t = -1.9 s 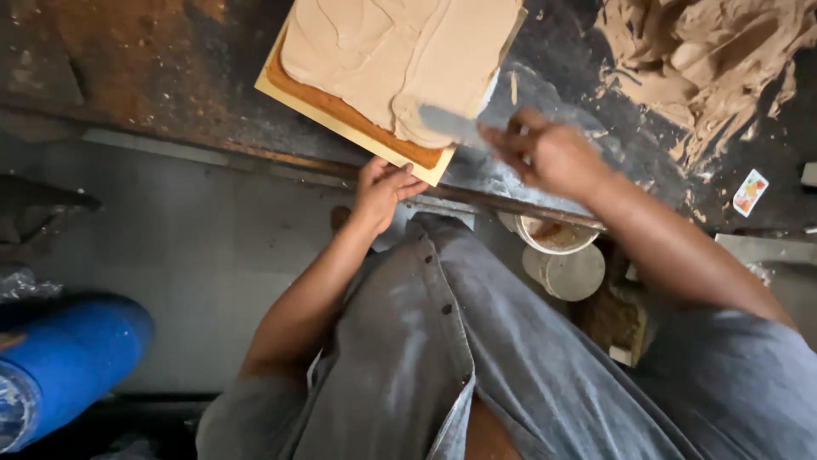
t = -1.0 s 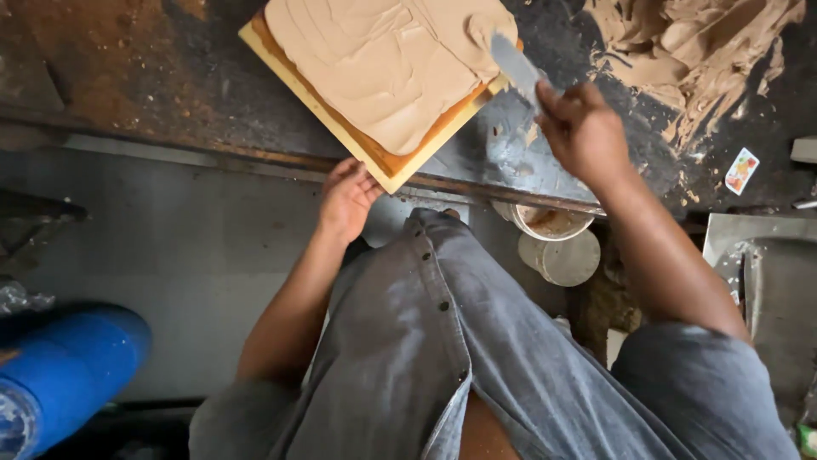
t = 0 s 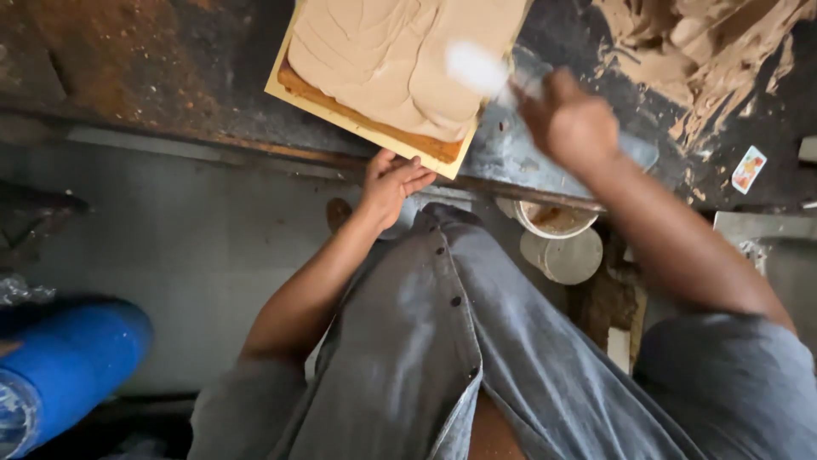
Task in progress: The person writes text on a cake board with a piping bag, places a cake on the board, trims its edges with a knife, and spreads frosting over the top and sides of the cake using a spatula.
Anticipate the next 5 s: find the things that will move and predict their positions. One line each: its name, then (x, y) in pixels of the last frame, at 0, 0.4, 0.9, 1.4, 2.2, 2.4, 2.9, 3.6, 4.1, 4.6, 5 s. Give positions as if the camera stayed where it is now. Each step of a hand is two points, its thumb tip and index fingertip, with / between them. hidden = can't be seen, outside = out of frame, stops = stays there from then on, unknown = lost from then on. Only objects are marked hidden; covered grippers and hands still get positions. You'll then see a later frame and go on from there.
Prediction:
square frosted cake on gold board: (402, 61) (403, 46) (403, 45) (407, 44) (411, 51) (406, 49) (403, 49) (396, 51) (398, 55) (392, 56) (385, 64)
long metal spatula with black handle: (495, 79) (557, 18) (534, 69) (512, 76) (474, 97) (558, 22) (521, 56) (453, 89) (520, 53) (438, 61) (521, 26)
left hand: (416, 162)/(416, 148) (422, 162)/(425, 158) (371, 153)/(378, 147) (403, 161)/(406, 156) (430, 157)/(435, 157) (425, 163)/(430, 158) (347, 132)/(358, 131) (415, 151)/(419, 155) (292, 131)/(318, 129) (362, 153)/(371, 146) (405, 166)/(413, 166)
right hand: (517, 121)/(509, 108) (556, 77)/(557, 37) (539, 116)/(544, 87) (535, 113)/(536, 84) (516, 118)/(510, 98) (565, 71)/(571, 36) (535, 100)/(540, 75) (486, 121)/(482, 102) (536, 105)/(545, 70) (468, 103)/(465, 77) (528, 65)/(527, 40)

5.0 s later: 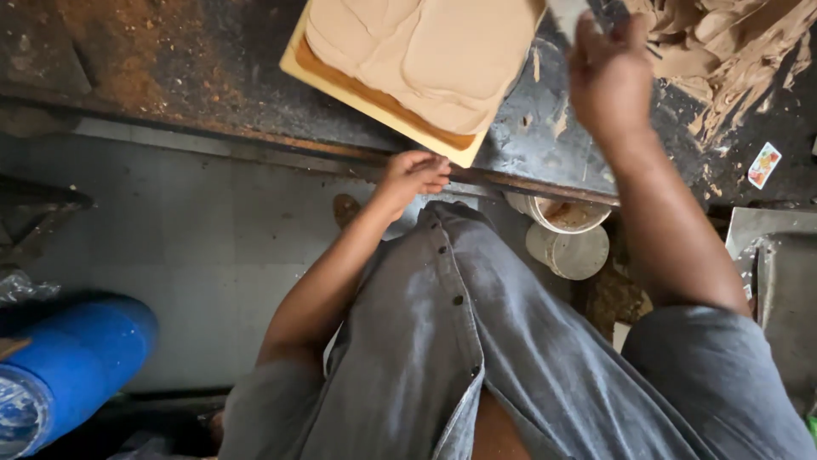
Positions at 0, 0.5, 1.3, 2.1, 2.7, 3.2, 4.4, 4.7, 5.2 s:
square frosted cake on gold board: (419, 56) (437, 63) (451, 62) (445, 53) (446, 39) (431, 45) (464, 15) stops
long metal spatula with black handle: (568, 18) (543, 52) (561, 67) (606, 33) (426, 158) (648, 98) (620, 188) (723, 128) (697, 111)
left hand: (435, 160)/(442, 160) (372, 143)/(389, 141) (353, 133)/(382, 136) (424, 144)/(432, 148) (388, 139)/(393, 131) (396, 162)/(393, 148) (539, 163)/(547, 129) (484, 198)/(481, 186) (478, 200)/(475, 181)
right hand: (573, 58)/(573, 33) (554, 98)/(556, 71) (581, 114)/(588, 88) (605, 74)/(613, 43) (490, 177)/(467, 156) (630, 144)/(650, 104) (621, 202)/(623, 193) (701, 173)/(717, 143) (701, 114)/(706, 90)

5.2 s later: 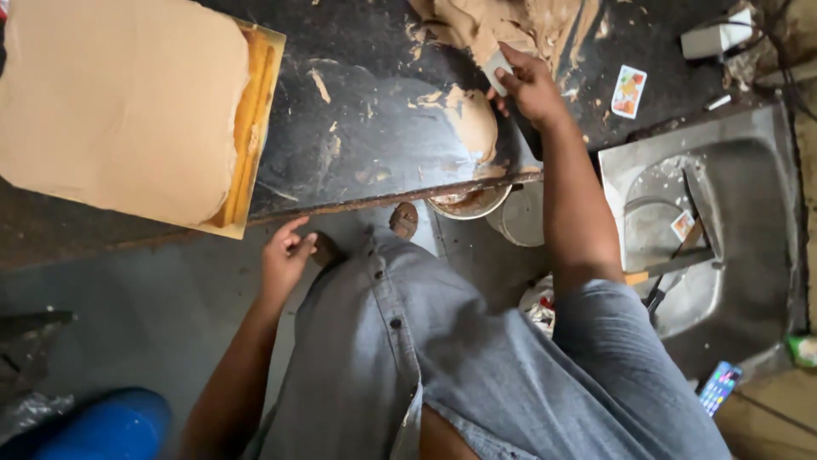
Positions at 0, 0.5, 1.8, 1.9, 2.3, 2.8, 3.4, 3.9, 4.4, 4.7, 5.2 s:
long metal spatula with black handle: (499, 73) (543, 139) (496, 75) (497, 136) (535, 69) (441, 35) (552, 135) (452, 135) (538, 121) (460, 78) (501, 144)
left hand: (311, 239)/(304, 220) (314, 235)/(318, 213) (330, 217)/(321, 192) (330, 218)/(324, 193) (342, 200)/(339, 176) (351, 217)/(342, 194) (329, 201)/(332, 177) (337, 214)/(343, 188) (347, 209)/(348, 186) (350, 207)/(351, 184) (341, 200)/(339, 176)
right hand: (501, 76)/(501, 47) (553, 186)/(552, 167) (512, 130)/(511, 95) (527, 170)/(522, 142) (546, 114)/(552, 117) (449, 46)/(457, 53) (561, 184)/(562, 169) (463, 166)/(462, 145) (529, 151)/(539, 148) (485, 116)/(478, 101) (498, 180)/(499, 167)

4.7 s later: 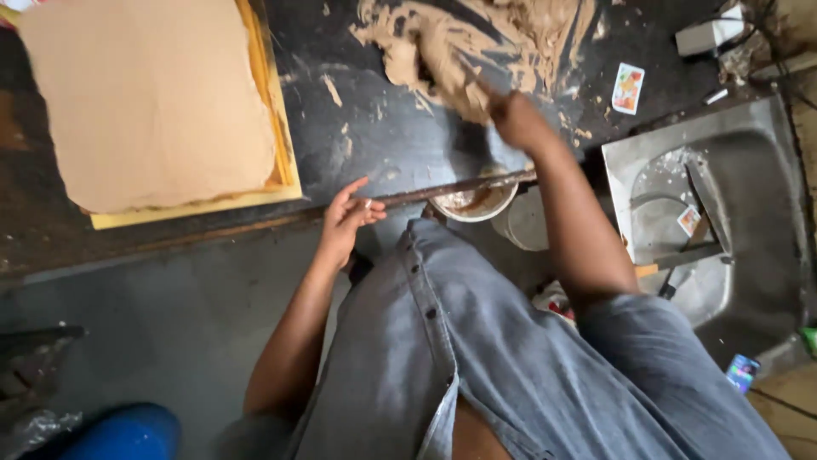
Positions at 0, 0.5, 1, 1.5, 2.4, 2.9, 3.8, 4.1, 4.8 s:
long metal spatula with black handle: (470, 79) (511, 144) (467, 82) (456, 80) (456, 53) (510, 88) (450, 126) (477, 137) (546, 109)
left hand: (366, 206)/(366, 184) (357, 199)/(355, 176) (366, 191)/(368, 170) (354, 187)/(354, 165) (364, 206)/(355, 188) (351, 204)/(351, 182) (317, 232)/(327, 213) (334, 232)/(344, 213) (497, 201)/(489, 205)
right hand: (495, 115)/(488, 101) (509, 179)/(509, 166) (502, 110)/(485, 90) (469, 107)/(465, 94) (474, 59)/(465, 53) (540, 126)/(534, 108) (480, 163)/(476, 142) (482, 164)/(490, 154) (542, 137)/(544, 148)

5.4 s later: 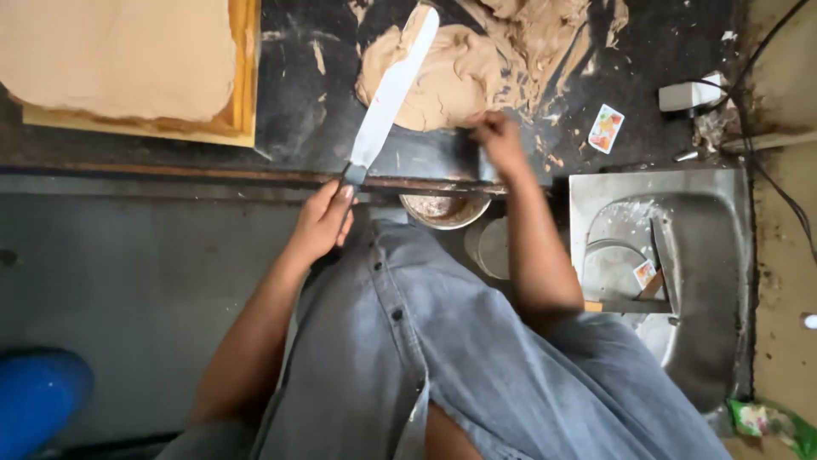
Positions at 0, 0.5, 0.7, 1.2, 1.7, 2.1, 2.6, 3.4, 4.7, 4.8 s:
square frosted cake on gold board: (125, 57) (125, 57) (125, 57) (125, 57) (125, 57) (125, 57) (125, 57) (125, 57) (177, 101) (189, 109)
long metal spatula with black handle: (386, 109) (495, 114) (466, 181) (439, 110) (539, 178) (526, 219) (512, 245) (491, 275) (419, 124) (406, 129)
left hand: (347, 184)/(354, 199) (388, 188)/(372, 186) (338, 209)/(321, 201) (382, 167)/(369, 168) (458, 210)/(445, 206) (450, 235)/(445, 224) (438, 255)/(419, 267) (384, 294)/(362, 285) (221, 145)/(216, 126) (215, 147)/(211, 131)
right hand: (478, 124)/(471, 120) (540, 88)/(564, 94) (603, 58)/(622, 51) (434, 168)/(440, 132) (521, 211)/(581, 190) (476, 244)/(506, 224) (464, 313)/(486, 275) (669, 215)/(684, 197) (434, 146)/(435, 146) (418, 148)/(417, 150)

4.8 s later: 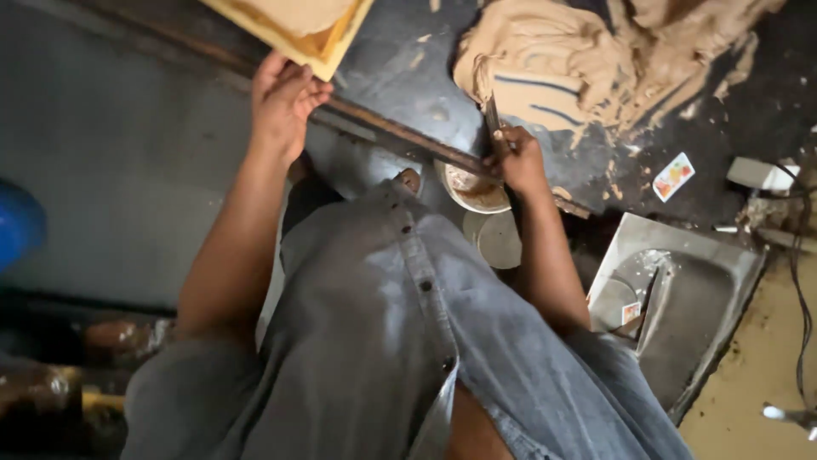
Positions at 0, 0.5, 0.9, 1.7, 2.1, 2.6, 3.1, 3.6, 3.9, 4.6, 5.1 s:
square frosted cake on gold board: (296, 19) outside outside outside outside outside outside outside (295, 9) outside outside
long metal spatula with black handle: (492, 112) (370, 46) outside outside outside outside (341, 2) (479, 74) (432, 137) outside outside
left hand: (305, 69)/(304, 49) (257, 52)/(258, 34) (264, 58)/(273, 46) (255, 44)/(262, 36) (244, 50)/(256, 25) (232, 45)/(244, 15) (225, 50)/(233, 19) (215, 47)/(220, 20) (224, 55)/(225, 24) (225, 54)/(224, 14) (208, 49)/outside
right hand: (496, 138)/(493, 138) (388, 91)/(385, 82) outside outside outside outside unknown

